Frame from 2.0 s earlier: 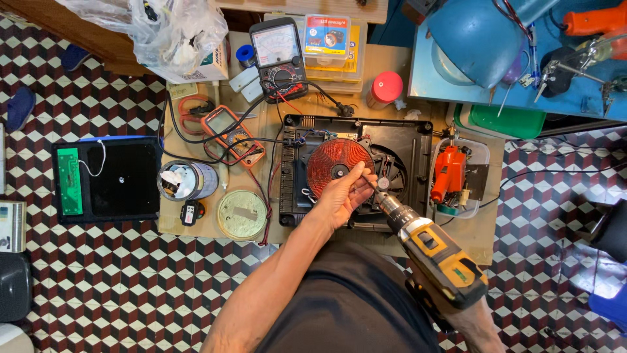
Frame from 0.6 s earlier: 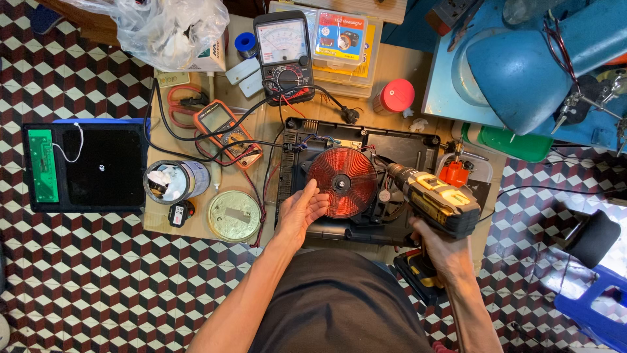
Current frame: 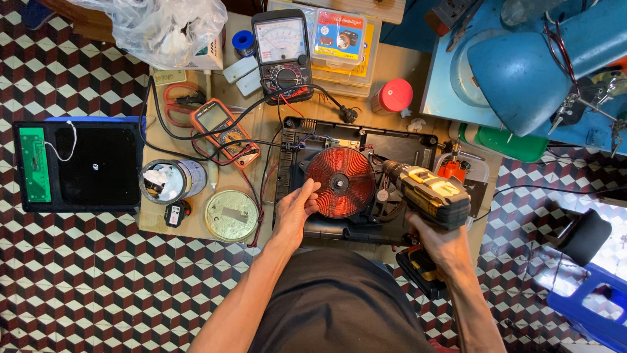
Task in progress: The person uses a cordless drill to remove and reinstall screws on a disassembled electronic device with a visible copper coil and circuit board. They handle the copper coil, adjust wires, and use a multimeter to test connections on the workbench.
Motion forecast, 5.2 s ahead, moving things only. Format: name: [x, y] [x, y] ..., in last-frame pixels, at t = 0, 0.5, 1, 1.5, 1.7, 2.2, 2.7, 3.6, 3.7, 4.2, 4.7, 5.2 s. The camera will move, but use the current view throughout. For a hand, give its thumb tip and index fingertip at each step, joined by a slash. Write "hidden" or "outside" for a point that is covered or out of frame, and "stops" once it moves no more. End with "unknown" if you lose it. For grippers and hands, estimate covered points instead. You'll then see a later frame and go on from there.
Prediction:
yellow and black cordless drill: [429, 202] [426, 170] [432, 159] [431, 158] [430, 159] [424, 157] [419, 151] [443, 194] [451, 242] [431, 314] [420, 324] [409, 295]
left hand: [309, 184]/[318, 186] [323, 186]/[325, 179] [328, 196]/[332, 190] [329, 196]/[332, 190] [329, 196]/[333, 190] [329, 195]/[333, 190] [328, 192]/[331, 187] [328, 191]/[328, 183] [330, 201]/[330, 192] [355, 231]/[356, 226] [358, 230]/[368, 225] [352, 227]/[344, 225]
right hand: [410, 217]/[412, 209] [410, 189]/[413, 173] [418, 179]/[418, 164] [412, 174]/[415, 158] [411, 175]/[413, 155] [410, 172]/[412, 159] [405, 166]/[405, 149] [425, 214]/[436, 187] [433, 263]/[439, 235] [429, 344]/[410, 329] [403, 340]/[414, 306] [396, 314]/[405, 292]

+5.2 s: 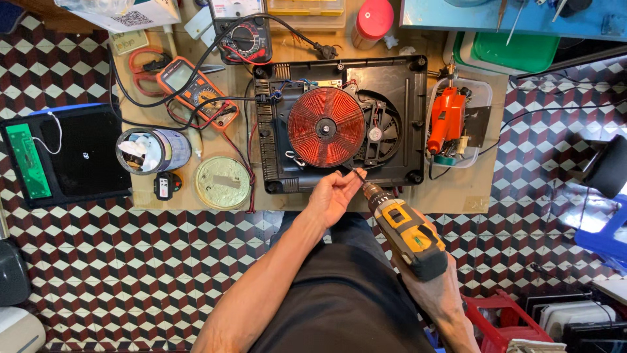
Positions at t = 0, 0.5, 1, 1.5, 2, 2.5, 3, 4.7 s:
yellow and black cordless drill: [407, 235] [397, 219] [386, 191] [390, 185] [389, 183] [424, 208] [514, 253] hidden
black analog multimeter: [242, 24] [242, 24] [242, 24] [242, 24] [242, 24] [242, 24] [242, 24] [188, 14]
left hand: [346, 178]/[338, 178] [345, 176]/[338, 173] [330, 192]/[337, 198] [321, 181]/[327, 182] [321, 180]/[328, 180] [321, 180]/[325, 180] [313, 184]/[317, 184] [175, 19]/[168, 11]
right hand: [394, 256]/[403, 234] [387, 243]/[396, 214] [381, 202]/[398, 174] [387, 197]/[394, 186] [386, 194]/[400, 176] [431, 221]/[433, 170] [515, 240]/[507, 233] [402, 165]/[417, 167]

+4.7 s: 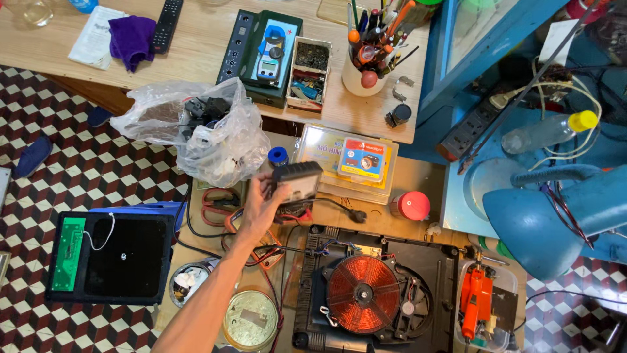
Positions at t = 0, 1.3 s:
black analog multimeter: [294, 184] [319, 148]
left hand: [285, 189]/[276, 175] [263, 315]/[260, 314]

